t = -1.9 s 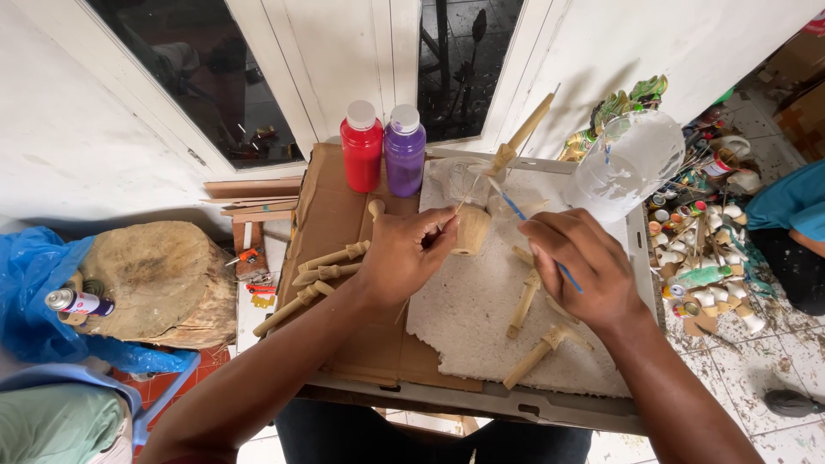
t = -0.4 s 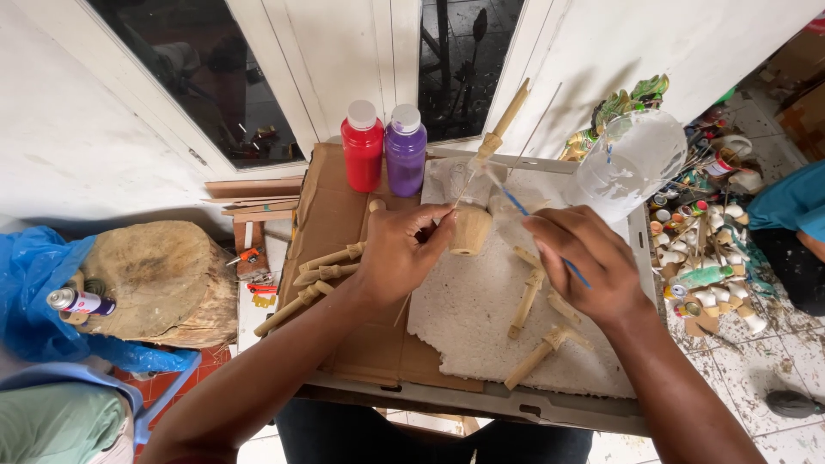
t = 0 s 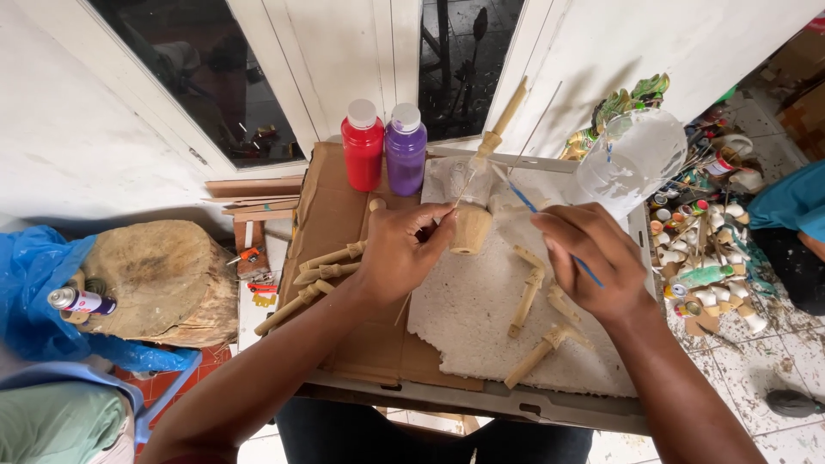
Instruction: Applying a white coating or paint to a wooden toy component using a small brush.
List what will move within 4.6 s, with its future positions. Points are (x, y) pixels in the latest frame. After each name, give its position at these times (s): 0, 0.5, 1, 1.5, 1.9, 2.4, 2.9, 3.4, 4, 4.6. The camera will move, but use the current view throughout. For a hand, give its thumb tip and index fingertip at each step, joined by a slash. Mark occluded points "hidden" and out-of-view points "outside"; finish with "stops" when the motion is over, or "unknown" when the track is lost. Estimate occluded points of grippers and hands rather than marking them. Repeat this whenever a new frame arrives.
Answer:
small blue paintbrush: (545, 224) (533, 232) (548, 224) (537, 216) (523, 212) (540, 212) (528, 213) (541, 206) (565, 215) (566, 217)
wooden puppet arm on a thin stick: (489, 144) (497, 148) (503, 152) (494, 145) (491, 147) (492, 146) (492, 145) (492, 146) (497, 149) (505, 156)
right hand: (551, 229)/(531, 223) (537, 235)/(520, 230) (551, 228)/(535, 221) (536, 212)/(523, 211) (527, 210)/(510, 210) (545, 205)/(526, 209) (532, 207)/(517, 214) (547, 200)/(529, 203) (574, 211)/(551, 206) (574, 217)/(553, 210)

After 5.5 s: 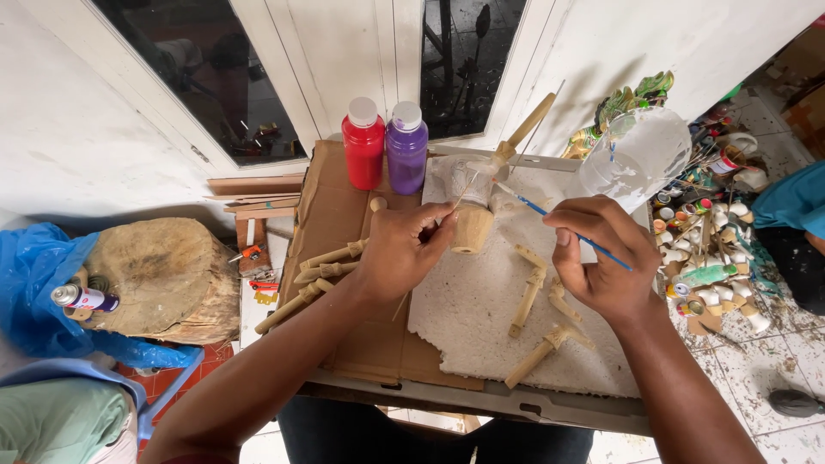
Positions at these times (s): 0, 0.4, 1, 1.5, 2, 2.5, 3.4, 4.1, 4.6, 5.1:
small blue paintbrush: (562, 224) (562, 219) (568, 216) (671, 217) (673, 158) (680, 183) (575, 217) (567, 218) (569, 216) (556, 215)
right hand: (568, 221)/(546, 219) (570, 217)/(546, 213) (572, 216)/(551, 210) (675, 209)/(636, 212) (675, 145)/(676, 155) (690, 191)/(675, 178) (578, 218)/(558, 209) (570, 222)/(548, 210) (575, 221)/(553, 212) (561, 215)/(540, 212)

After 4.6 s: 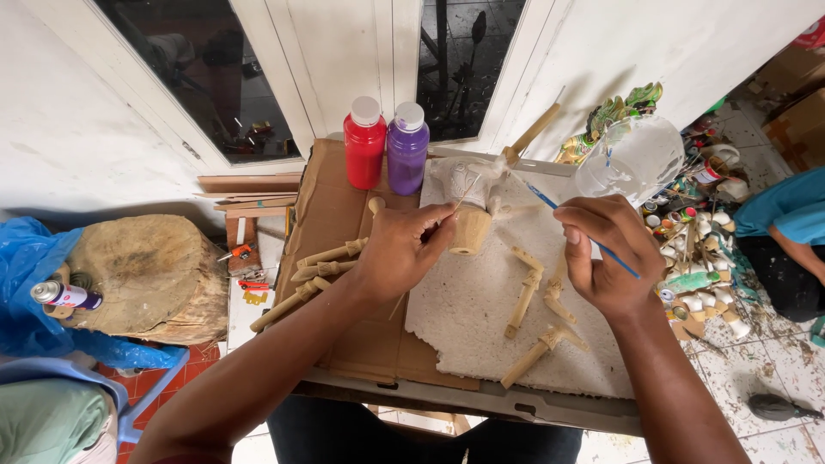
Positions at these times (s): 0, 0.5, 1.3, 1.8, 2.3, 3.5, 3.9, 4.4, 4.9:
small blue paintbrush: (570, 219) (558, 217) (571, 211) (577, 210) (593, 220) (588, 205) (591, 199) (576, 214) (578, 218)
right hand: (576, 224)/(554, 215) (562, 218)/(541, 214) (576, 213)/(554, 202) (584, 213)/(562, 203) (596, 220)/(572, 211) (600, 199)/(574, 196) (598, 193)/(573, 191) (581, 212)/(557, 206) (582, 216)/(559, 209)

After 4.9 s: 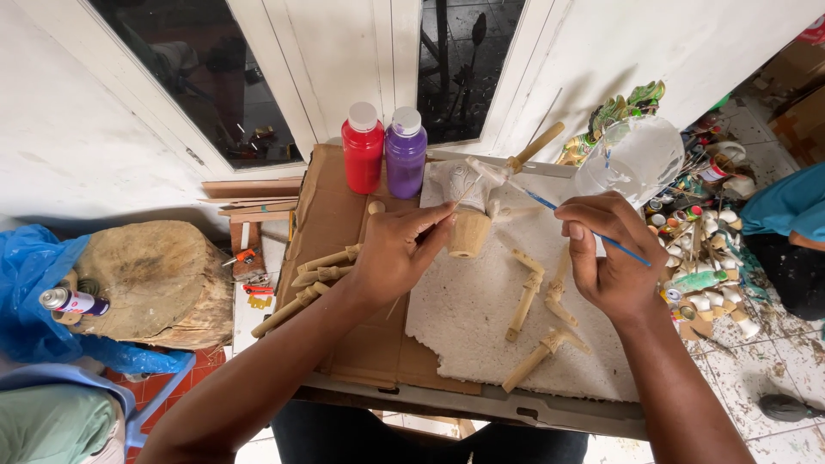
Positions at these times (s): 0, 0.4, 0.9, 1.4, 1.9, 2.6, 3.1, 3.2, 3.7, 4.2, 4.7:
small blue paintbrush: (575, 220) (583, 222) (562, 214) (555, 225) (559, 221) (589, 212) (597, 211) (602, 207) (592, 214) (607, 211) (598, 212)
wooden puppet arm on a thin stick: (512, 165) (511, 157) (497, 149) (501, 152) (500, 153) (509, 156) (512, 160) stops
right hand: (579, 219)/(555, 211) (588, 222)/(563, 213) (568, 218)/(548, 206) (558, 227)/(537, 218) (563, 221)/(541, 211) (588, 209)/(566, 199) (599, 210)/(580, 198) (610, 206)/(589, 195) (596, 216)/(578, 204) (613, 211)/(593, 203) (600, 209)/(580, 201)

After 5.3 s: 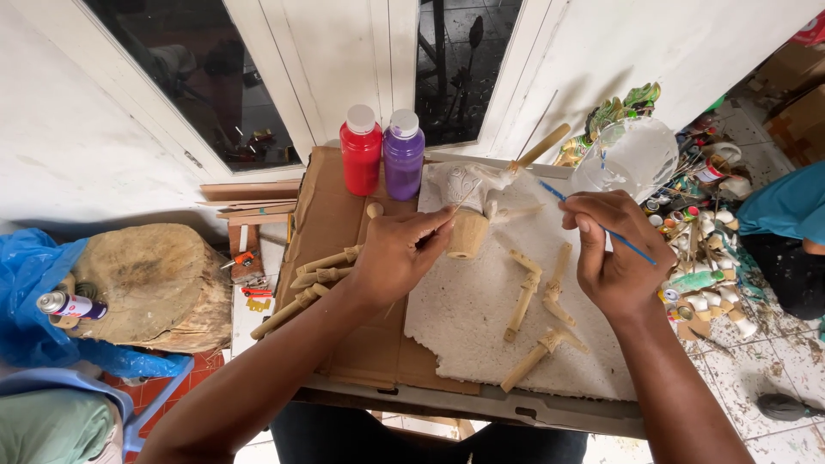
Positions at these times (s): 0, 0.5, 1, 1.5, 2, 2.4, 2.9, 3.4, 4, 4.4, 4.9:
small blue paintbrush: (585, 214) (585, 214) (582, 214) (601, 213) (585, 213) (584, 215) (579, 222) (537, 226) (518, 229) (527, 228) (579, 219)
right hand: (585, 214)/(569, 204) (587, 214)/(571, 204) (583, 214)/(567, 204) (603, 209)/(584, 203) (586, 214)/(571, 203) (590, 215)/(573, 210) (581, 220)/(559, 213) (541, 228)/(523, 223) (520, 231)/(505, 225) (526, 232)/(513, 224) (582, 219)/(564, 211)

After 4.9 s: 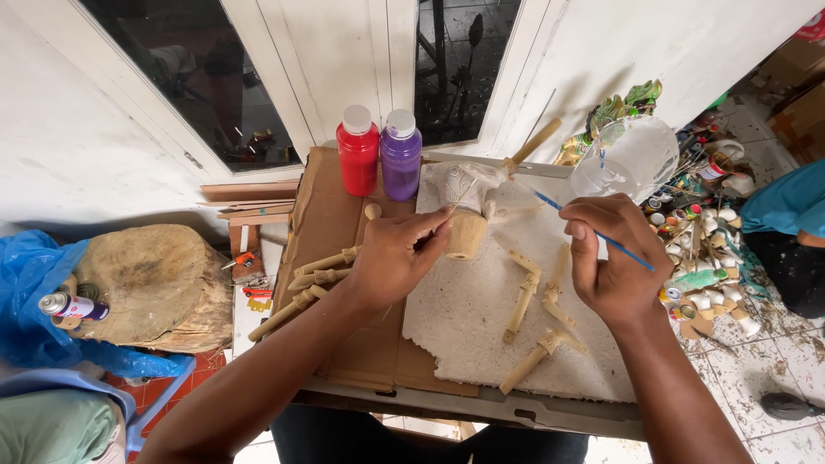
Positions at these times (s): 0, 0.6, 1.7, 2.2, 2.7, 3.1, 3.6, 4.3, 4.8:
small blue paintbrush: (577, 220) (605, 220) (667, 163) (650, 224) (578, 223) (577, 220) (572, 214) (575, 212) (579, 218)
wooden puppet arm on a thin stick: (509, 166) (510, 166) (488, 151) (493, 154) (499, 158) stops
right hand: (581, 220)/(563, 212) (604, 214)/(586, 216) (668, 150)/(660, 160) (654, 229)/(633, 210) (582, 228)/(568, 217) (581, 225)/(565, 215) (573, 214)/(556, 205) (583, 214)/(562, 204) (580, 213)/(558, 206)

